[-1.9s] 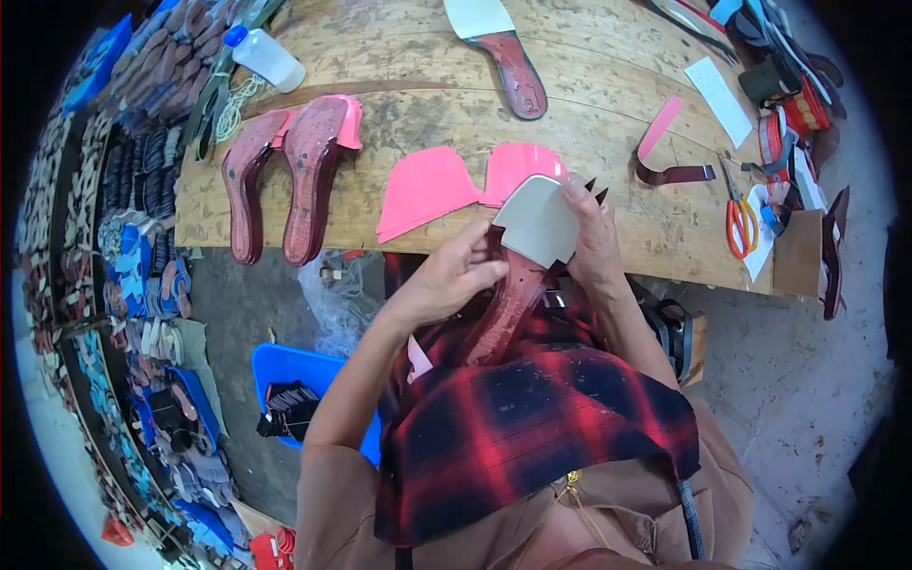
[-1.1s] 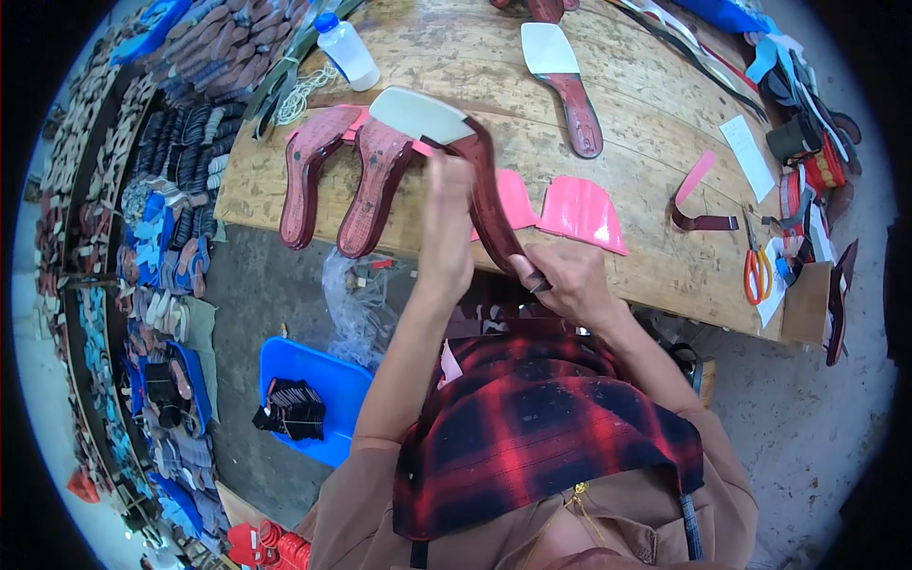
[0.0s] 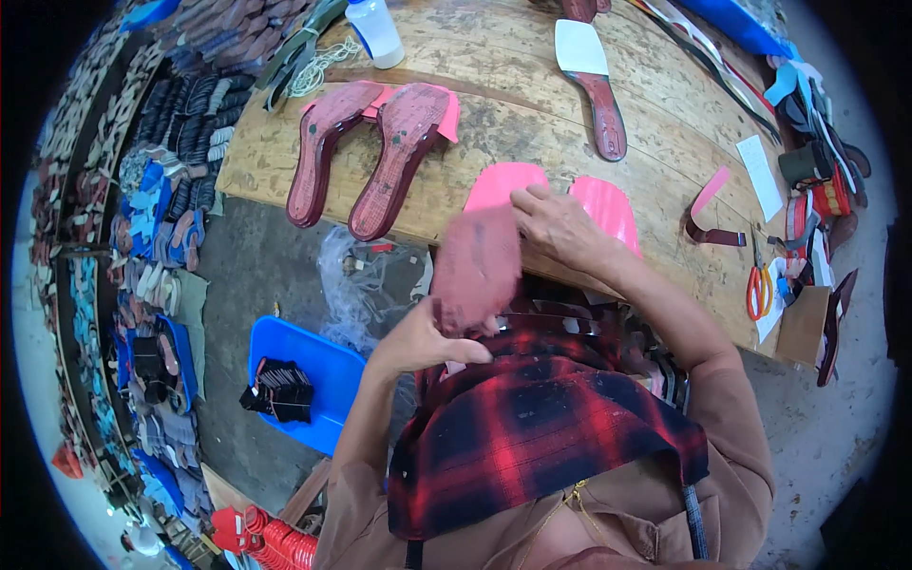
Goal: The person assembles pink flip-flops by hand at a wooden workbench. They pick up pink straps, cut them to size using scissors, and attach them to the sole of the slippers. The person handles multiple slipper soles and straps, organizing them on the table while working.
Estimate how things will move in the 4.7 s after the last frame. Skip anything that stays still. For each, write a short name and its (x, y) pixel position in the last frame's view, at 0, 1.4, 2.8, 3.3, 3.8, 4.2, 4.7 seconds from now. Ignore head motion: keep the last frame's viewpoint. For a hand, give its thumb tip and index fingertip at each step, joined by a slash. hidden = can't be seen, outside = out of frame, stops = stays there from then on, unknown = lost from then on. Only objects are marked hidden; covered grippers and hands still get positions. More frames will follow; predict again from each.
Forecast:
maroon sole with white toe pad: (476, 278) (567, 259) (430, 147) (339, 105) (327, 123) stops
maroon sole with white toe pad: (594, 87) (594, 87) (594, 87) (594, 87) (617, 83) (615, 222) (650, 220)
short maroon and pink strip: (693, 224) (693, 224) (693, 224) (727, 239) (693, 232) (630, 216) (643, 220)
black thread snips: hidden (632, 256) (747, 252) (800, 282) (751, 256) (693, 227) hidden
pink toe cover piece: (502, 187) (600, 197) (482, 113) (374, 94) stops
left hand: (491, 344)/(488, 316) (565, 283)/(574, 263) (438, 189)/(388, 143) (359, 118)/(324, 94) (598, 40)/(583, 39) (602, 158)/(605, 159) (655, 163)/(646, 150)
right hand: (525, 229)/(513, 214) (631, 222)/(606, 220) (739, 248)/(740, 252) (800, 271)/(802, 265) (737, 230)/(735, 214) (676, 205)/(673, 203) (699, 210)/(692, 216)

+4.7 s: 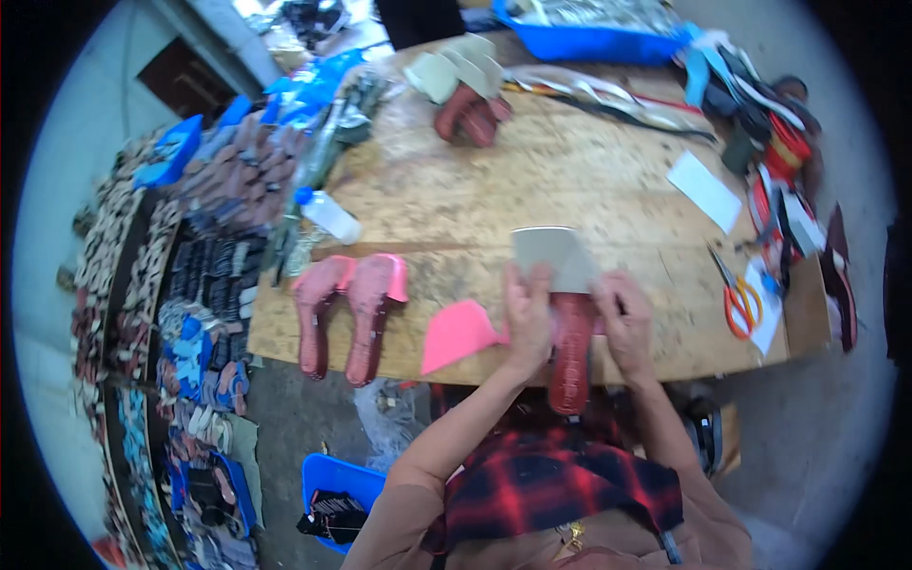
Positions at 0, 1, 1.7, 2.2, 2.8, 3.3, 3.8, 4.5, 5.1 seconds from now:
maroon sole with white toe pad: (569, 311) (557, 311) (575, 334) (585, 391) (584, 368) (576, 375) (593, 385) (567, 357) (534, 330)
short maroon and pink strip: (588, 304) (614, 301) (599, 351) (622, 340) (606, 323) (647, 306) (648, 296) (621, 282) (629, 367)
black thread snips: hidden hidden hidden (661, 358) (663, 345) (665, 335) (657, 320) (644, 298) (668, 372)
left hand: (545, 265)/(542, 253) (560, 330)/(567, 330) (570, 355)/(582, 363) (543, 426)/(560, 363) (594, 404)/(602, 356) (582, 397)/(583, 344) (576, 383)/(572, 380) (610, 389)/(595, 302) (570, 350)/(567, 280)
right hand: (601, 284)/(601, 291) (581, 326)/(561, 331) (617, 360)/(583, 369) (632, 354)/(621, 338) (658, 302)/(586, 307) (650, 309)/(628, 321) (677, 308)/(656, 326) (634, 265)/(607, 267) (659, 351)/(636, 353)

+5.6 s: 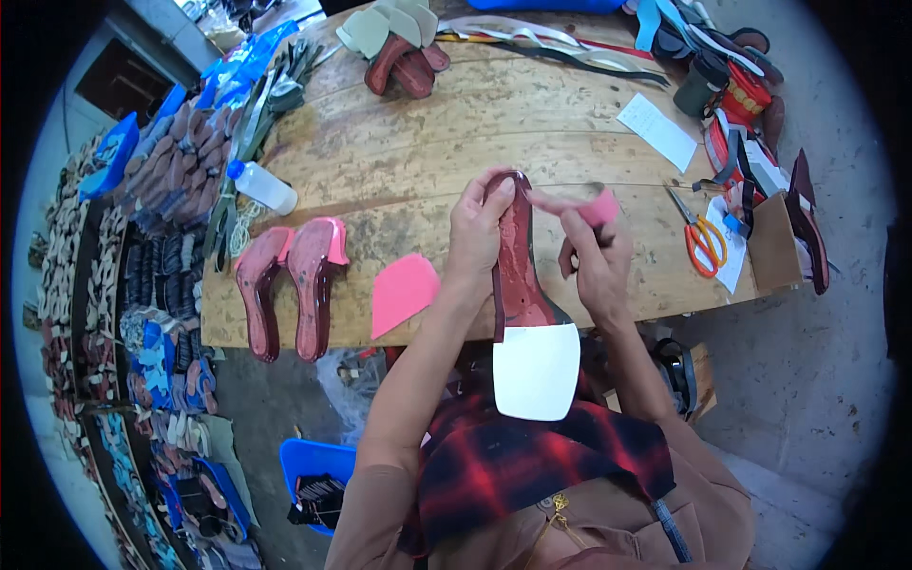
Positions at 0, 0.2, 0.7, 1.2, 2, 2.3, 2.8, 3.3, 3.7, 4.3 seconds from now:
maroon sole with white toe pad: (522, 292) (533, 301) (552, 279) (559, 314) (585, 308) (577, 325) (572, 308) (549, 355) (539, 353) (504, 356)
short maroon and pink strip: (587, 209) (589, 260) (576, 241) (572, 251) (653, 250) (627, 268) (594, 264) (592, 316) (616, 308) hidden
black thread snips: hidden hidden hidden (604, 268) (660, 277) (667, 272) hidden hidden hidden (556, 288)
left hand: (512, 183)/(511, 170) (512, 194)/(512, 183) (494, 237)/(528, 241) (546, 371)/(562, 301) (606, 367)/(582, 279) (597, 386)/(581, 303) (584, 366)/(586, 274) (536, 419)/(578, 333) (560, 401)/(553, 310) (490, 380)/(501, 388)
right hand: (572, 213)/(547, 209) (574, 273)/(551, 263) (544, 338)/(573, 240) (586, 259)/(572, 273) (626, 261)/(614, 261) (631, 259)/(631, 269) (633, 252)/(607, 262) (600, 324)/(582, 321) (609, 350)/(597, 313) (534, 282)/(521, 293)

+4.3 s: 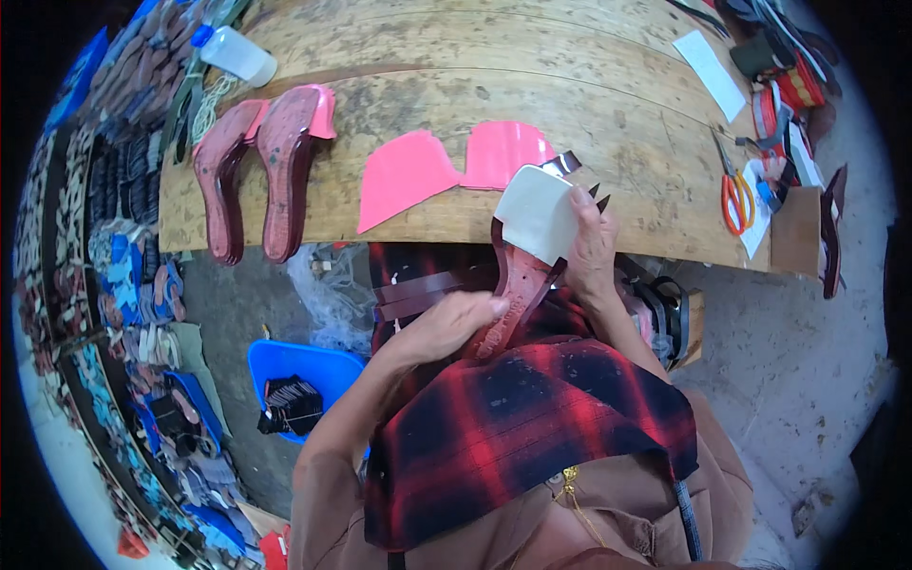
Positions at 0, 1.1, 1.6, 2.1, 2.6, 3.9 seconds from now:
maroon sole with white toe pad: (520, 271) (336, 171) (348, 196) (265, 235) (427, 276) (450, 214)
black thread snips: (597, 201) (442, 244) (436, 219) (430, 198) (425, 178) (526, 163)
pink toe cover piece: (405, 175) (405, 175) (405, 175) (405, 175) (394, 174) (441, 138)
left hand: (500, 297)/(507, 306) (258, 151)/(286, 144) (311, 185)/(363, 155) (224, 265)/(304, 228) (444, 334)/(439, 314) (455, 256)/(469, 223)
right hand: (574, 188)/(553, 198) (407, 241)/(423, 250) (408, 160)/(414, 171) (423, 246)/(422, 256) (429, 179)/(415, 170) (504, 146)/(482, 153)

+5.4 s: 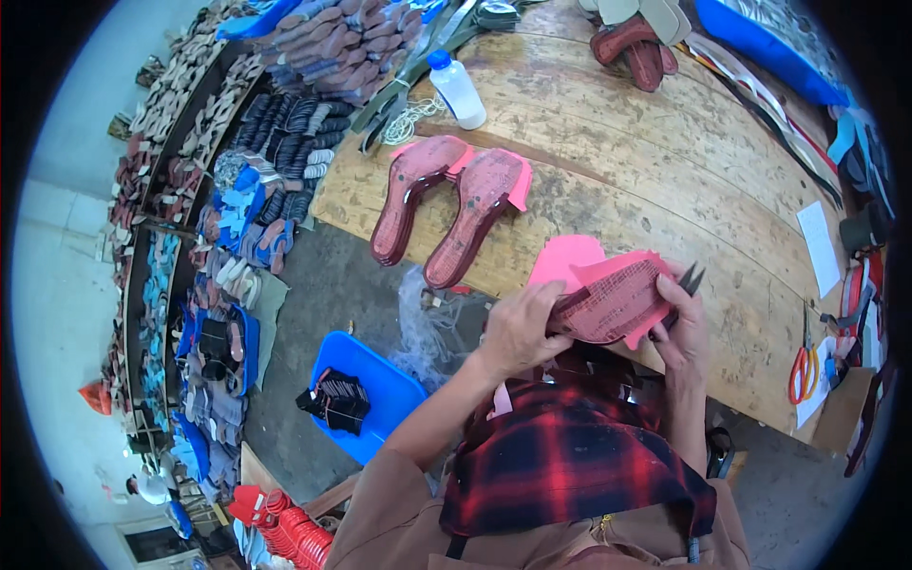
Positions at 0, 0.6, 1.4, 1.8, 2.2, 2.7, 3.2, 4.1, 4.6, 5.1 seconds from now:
maroon sole with white toe pad: (601, 306) (403, 190) stops
black thread snips: (687, 288) (763, 306) (709, 102) hidden hidden hidden (785, 259) (707, 319) (713, 461) hidden
pink toe cover piece: (620, 266) (444, 164) (455, 157) stops
stack of maroon and white soles: (636, 36) (636, 36) (636, 36) (634, 38) (654, 50) (748, 162) (740, 155) stops
maroon sole with white toe pad: hidden hidden hidden hidden (664, 102) (685, 246) (686, 228) stops
long maroon and pink strip: hidden hidden hidden hidden hidden hidden hidden (585, 392) (585, 392) (543, 373)
left hand: (566, 331)/(557, 284) (399, 215)/(390, 200) (567, 28)/(567, 32) (599, 24)/(603, 23) (625, 43)/(629, 42) (712, 143)/(705, 142) (688, 118)/(694, 130) (642, 312)/(646, 285) (617, 317)/(622, 282) (475, 322)/(490, 325)
right hand: (670, 273)/(662, 257) (765, 301)/(761, 294) (707, 95)/(708, 96) (681, 55)/(681, 51) (690, 84)/(690, 78) (763, 234)/(765, 227) (781, 245)/(767, 247) (692, 312)/(698, 310) (708, 454)/(722, 441) (600, 384)/(608, 373)

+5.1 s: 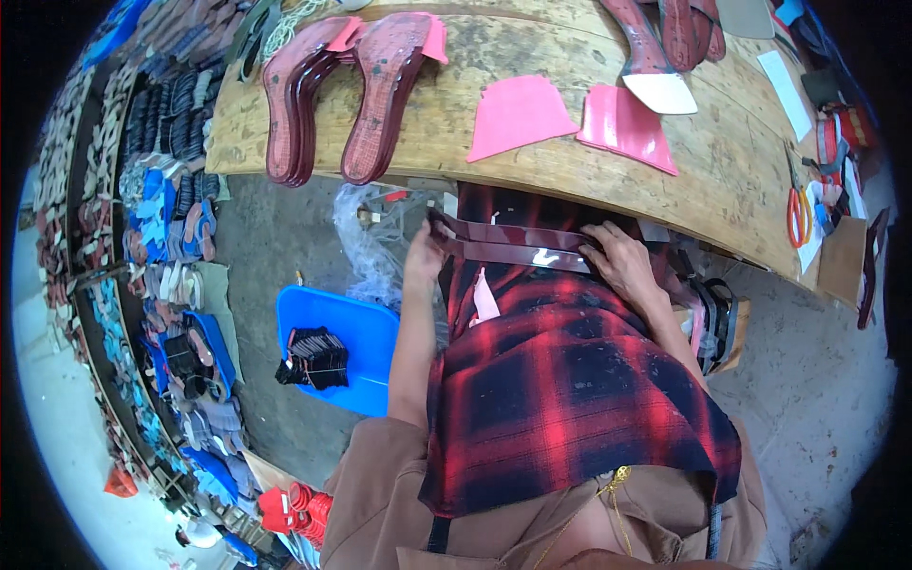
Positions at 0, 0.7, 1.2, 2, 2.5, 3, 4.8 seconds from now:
black thread snips: hidden hidden (562, 234) hidden hidden hidden (756, 202)
long maroon and pink strip: (513, 255) (482, 246) (512, 241) (740, 269) (822, 307) hidden (695, 194)
left hand: (420, 222)/(437, 222) (500, 283)/(491, 241) (510, 239)/(518, 225) (656, 314)/(684, 271) (656, 297)/(645, 276) unknown
right hand: (587, 248)/(590, 234) (484, 272)/(496, 284) (539, 245)/(538, 249) (889, 302)/(887, 283) unknown

